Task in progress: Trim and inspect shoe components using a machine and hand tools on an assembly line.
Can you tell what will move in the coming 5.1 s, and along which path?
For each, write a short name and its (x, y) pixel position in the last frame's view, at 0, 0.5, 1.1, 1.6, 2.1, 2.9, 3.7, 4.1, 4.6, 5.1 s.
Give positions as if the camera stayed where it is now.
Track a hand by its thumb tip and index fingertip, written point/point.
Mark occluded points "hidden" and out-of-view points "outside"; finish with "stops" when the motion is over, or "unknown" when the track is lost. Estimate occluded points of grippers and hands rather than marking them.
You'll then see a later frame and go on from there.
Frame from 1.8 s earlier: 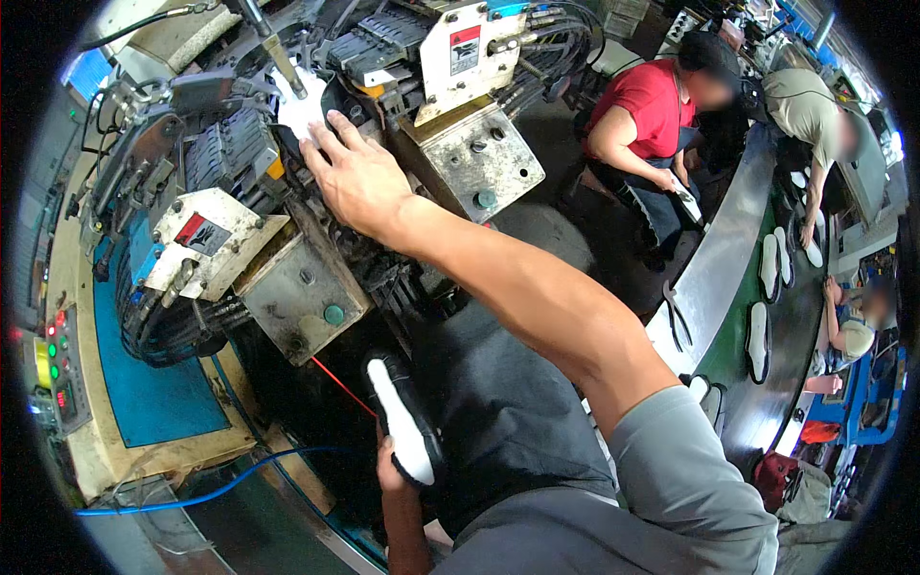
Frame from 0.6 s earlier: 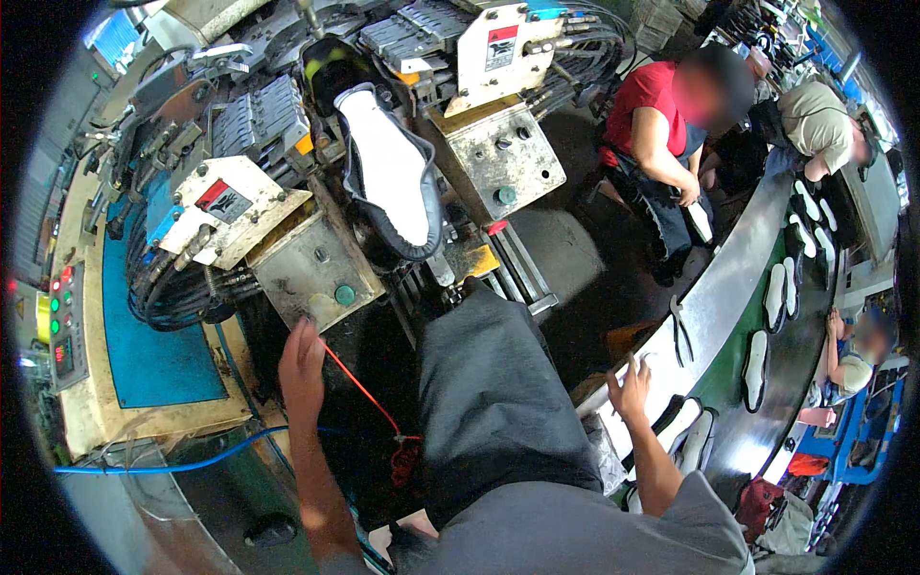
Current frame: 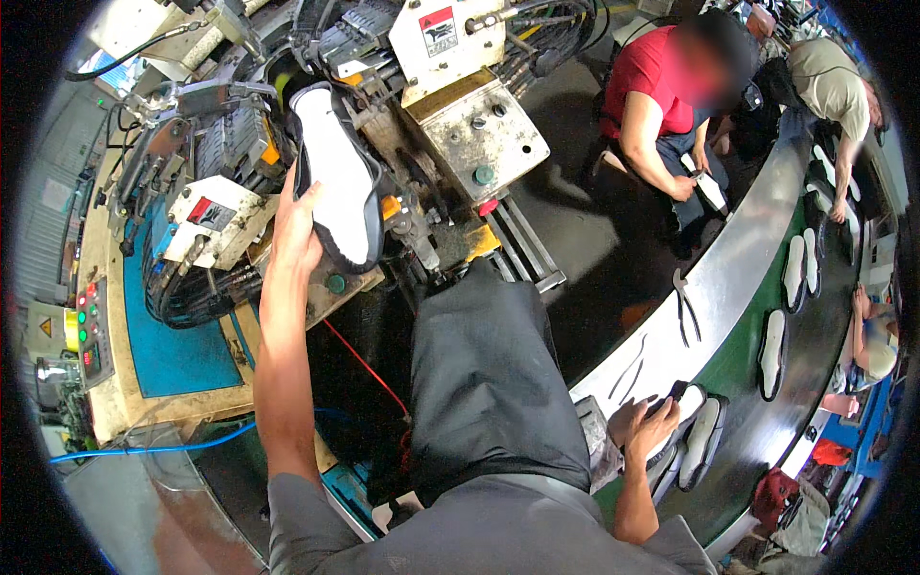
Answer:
black shoe with white insole: (336, 175) (438, 352) (480, 366) (489, 364) stops
metal lasting pliers: (628, 371) (628, 371) (616, 372) (502, 367) (512, 357) (511, 393) (520, 389) (517, 380) (508, 387) (503, 411)
left hand: (327, 179)/(320, 156) (444, 368)/(423, 334) (462, 351)/(449, 344) (489, 381)/(455, 364) (481, 349)/(468, 343) (502, 401)/(462, 367) (485, 394)/(464, 367) (485, 387)/(467, 361) (495, 406)/(468, 369) (497, 425)/(469, 377)
right hand: (646, 406)/(672, 398) (623, 380)/(645, 378) (629, 356)/(609, 361) (516, 373)/(534, 368) (530, 369)/(552, 367) (525, 405)/(548, 405) (533, 396)/(554, 398) (528, 391)/(548, 390) (518, 397)/(539, 395) (512, 416)/(532, 414)

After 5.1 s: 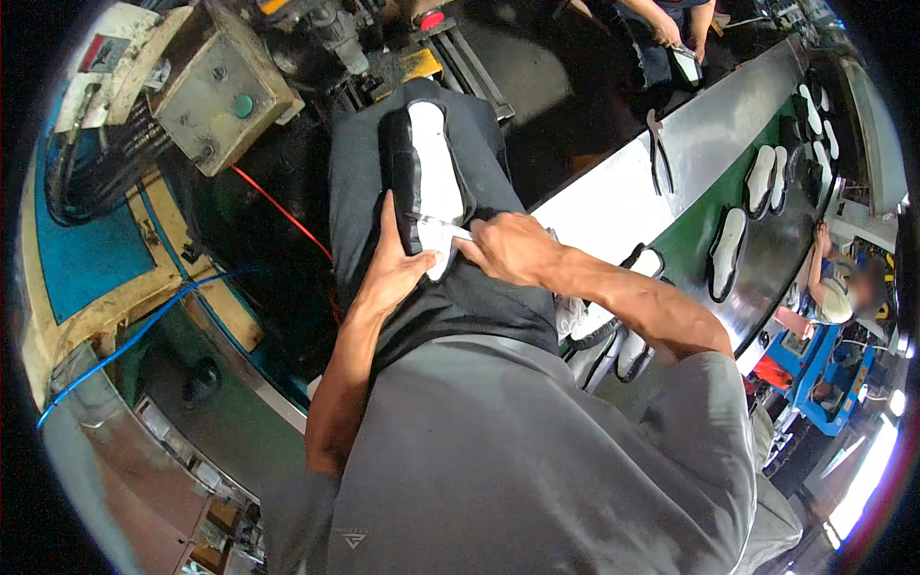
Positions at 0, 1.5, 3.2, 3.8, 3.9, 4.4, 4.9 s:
black shoe with white insole: (431, 187) (451, 199) (451, 204) (448, 203) (446, 200) (446, 200) (479, 228)
metal lasting pliers: (448, 230) (485, 197) (487, 172) (476, 205) (474, 203) (529, 172) (559, 212)
left hand: (440, 259)/(402, 202) (443, 231)/(411, 186) (452, 217)/(431, 173) (450, 237)/(425, 168) (451, 239)/(424, 173) (449, 239)/(422, 169) (456, 247)/(515, 180)
right hand: (459, 245)/(484, 245) (494, 220)/(498, 198) (489, 200)/(500, 195) (508, 224)/(515, 202) (509, 222)/(512, 204) (539, 203)/(547, 189) (557, 246)/(505, 217)

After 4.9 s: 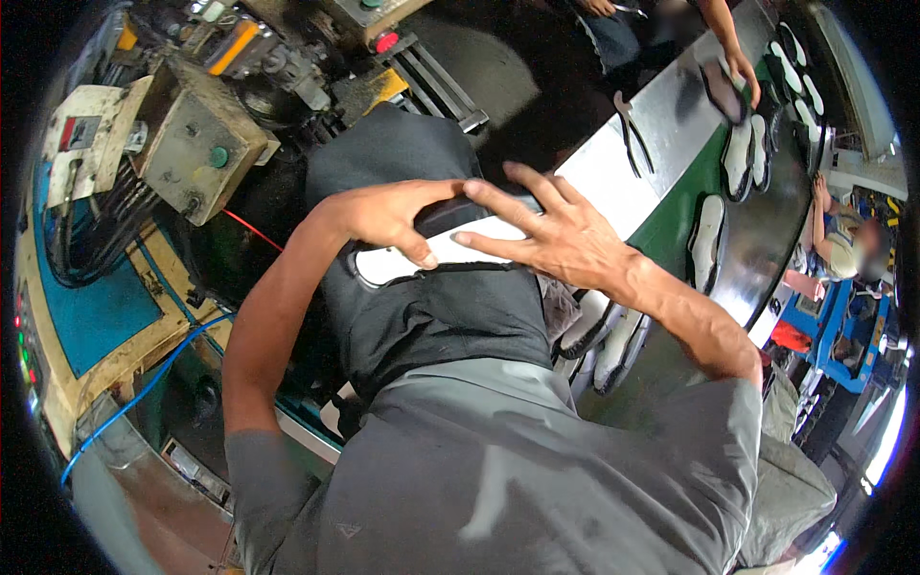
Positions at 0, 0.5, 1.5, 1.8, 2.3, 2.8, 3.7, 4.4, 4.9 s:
black shoe with white insole: (446, 244) (418, 206) (157, 14) (173, 3) (162, 7) outside hidden outside outside
black shoe with white insole: (620, 349) (620, 349) (620, 349) (620, 349) (620, 349) (620, 349) (620, 349) (620, 349) (667, 325)
metal lasting pliers: (534, 210) (569, 240) stops
left hand: (425, 268)/(475, 191) (355, 167)/(355, 159) (335, 157)/(324, 148) (336, 155)/(324, 145) (338, 161)/(330, 152) (335, 163)/(327, 154) (348, 153)/(334, 137) (319, 129)/(315, 119) (357, 133)/(354, 110)
right hand: (530, 249)/(466, 231) (476, 285)/(427, 254) (207, 60)/(173, 32) (225, 54)/(189, 23) (210, 75)/(180, 39) (187, 55)/(166, 27) (154, 9)/outside (565, 417)/(594, 410) (640, 317)/(664, 316)

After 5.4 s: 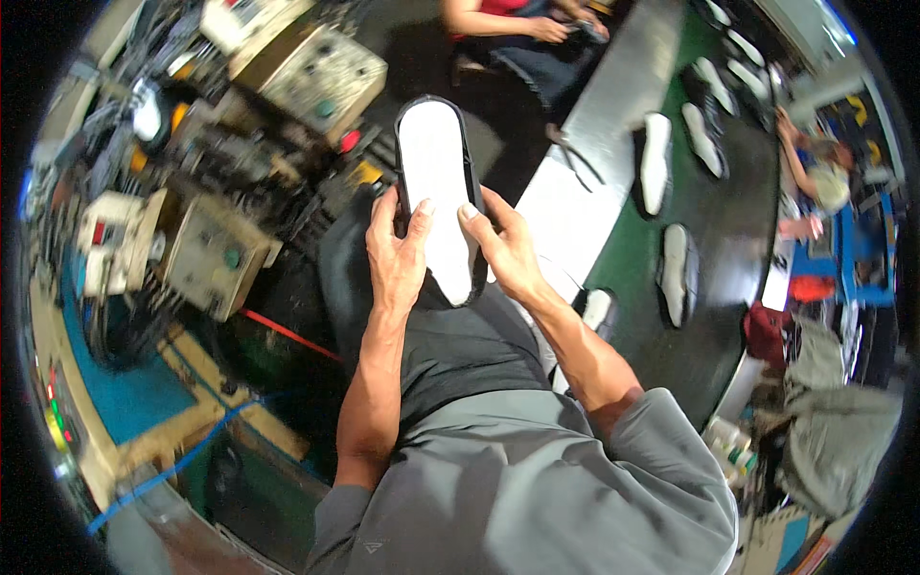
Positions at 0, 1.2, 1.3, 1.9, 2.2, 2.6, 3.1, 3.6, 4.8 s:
black shoe with white insole: (147, 112) (147, 112) (147, 112) (147, 112) (147, 112) (147, 112) (147, 112) (147, 112) (157, 186)
black shoe with white insole: (438, 198) (388, 302) (388, 303) (390, 308) (395, 301) (409, 300) (421, 296) (422, 288) (223, 126)
left hand: (424, 204)/(414, 188) (340, 254)/(340, 228) (340, 258)/(341, 227) (346, 258)/(337, 234) (347, 262)/(346, 231) (373, 244)/(367, 224) (380, 245)/(379, 230) (418, 323)/(404, 292) (152, 218)/(183, 192)
right hand: (463, 211)/(464, 192) (392, 299)/(392, 245) (365, 289)/(370, 227) (361, 295)/(358, 227) (384, 260)/(376, 211) (381, 262)/(372, 217) (396, 251)/(390, 211) (451, 318)/(449, 265) (255, 192)/(212, 159)

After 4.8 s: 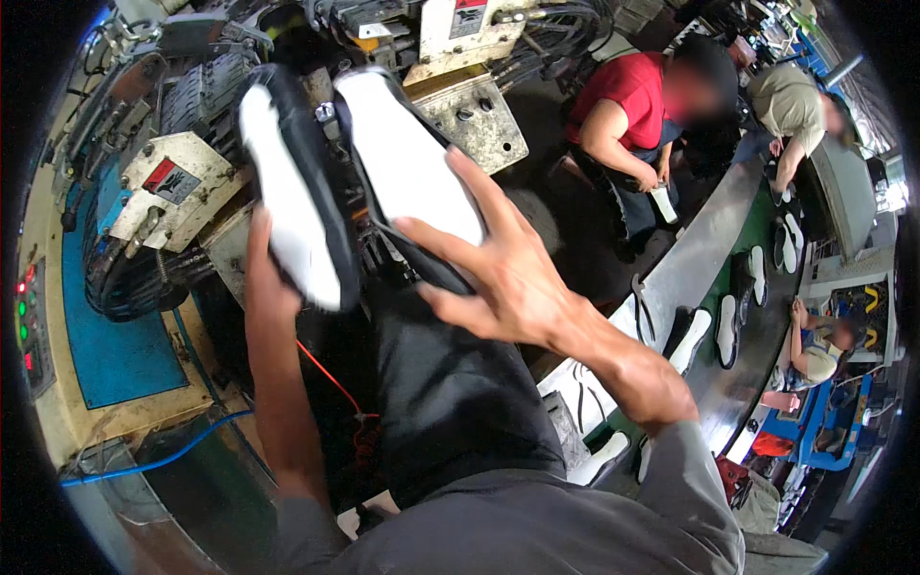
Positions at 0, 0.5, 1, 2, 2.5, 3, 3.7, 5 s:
black shoe with white insole: (295, 190) (364, 370) (389, 357) (405, 360) (409, 338) (414, 320) (391, 319) (391, 547)
black shoe with white insole: (414, 172) (303, 132) (340, 140) (325, 138) (351, 115) (301, 50) hidden hidden
left hand: (252, 206)/(294, 188) (343, 380)/(365, 363) (382, 379)/(363, 352) (394, 374)/(374, 346) (400, 346)/(385, 318) (401, 331)/(386, 311) (388, 350)/(366, 297) (334, 549)/(330, 538)
right hand: (440, 288)/(407, 224) (356, 224)/(329, 170) (388, 250)/(402, 198) (348, 221)/(321, 160) (349, 217)/(321, 161) (294, 125)/(289, 78) (433, 293)/(420, 267) (447, 400)/(437, 396)

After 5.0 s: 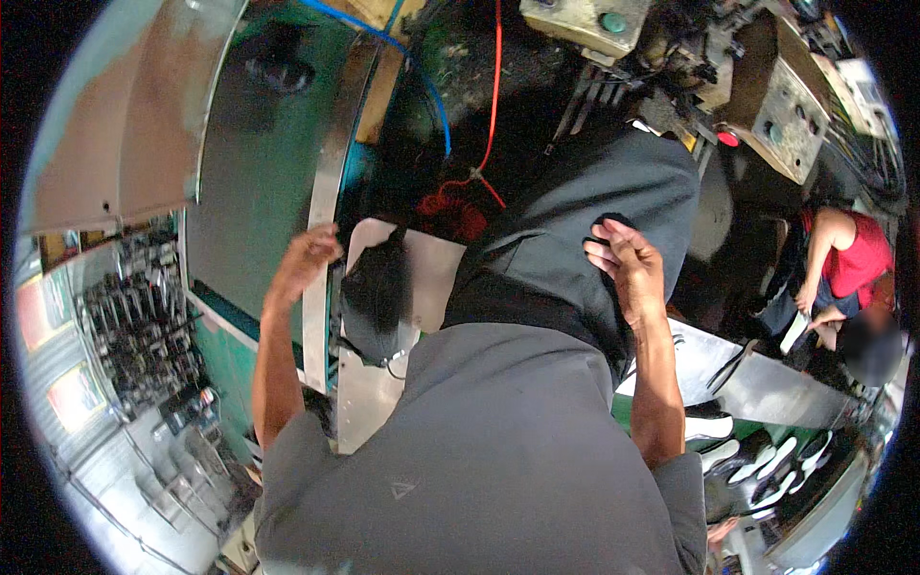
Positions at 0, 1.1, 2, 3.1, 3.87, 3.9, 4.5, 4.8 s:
black shoe with white insole: hidden hidden (486, 389) (704, 402) (668, 298) (666, 298) (647, 272) (659, 283)
left hand: (328, 242)/(335, 231) (510, 176)/(530, 169) (620, 282)/(638, 285) (691, 410)/(710, 388) (713, 270)/(721, 238) (712, 269)/(720, 236) (693, 220)/(701, 203) (696, 231)/(706, 223)
right hand: (616, 233)/(604, 223) (476, 472)/(460, 465) (453, 398)/(493, 416) (683, 422)/(688, 405) (681, 284)/(724, 260) (683, 281)/(725, 258) (672, 258)/(706, 236) (685, 276)/(720, 238)

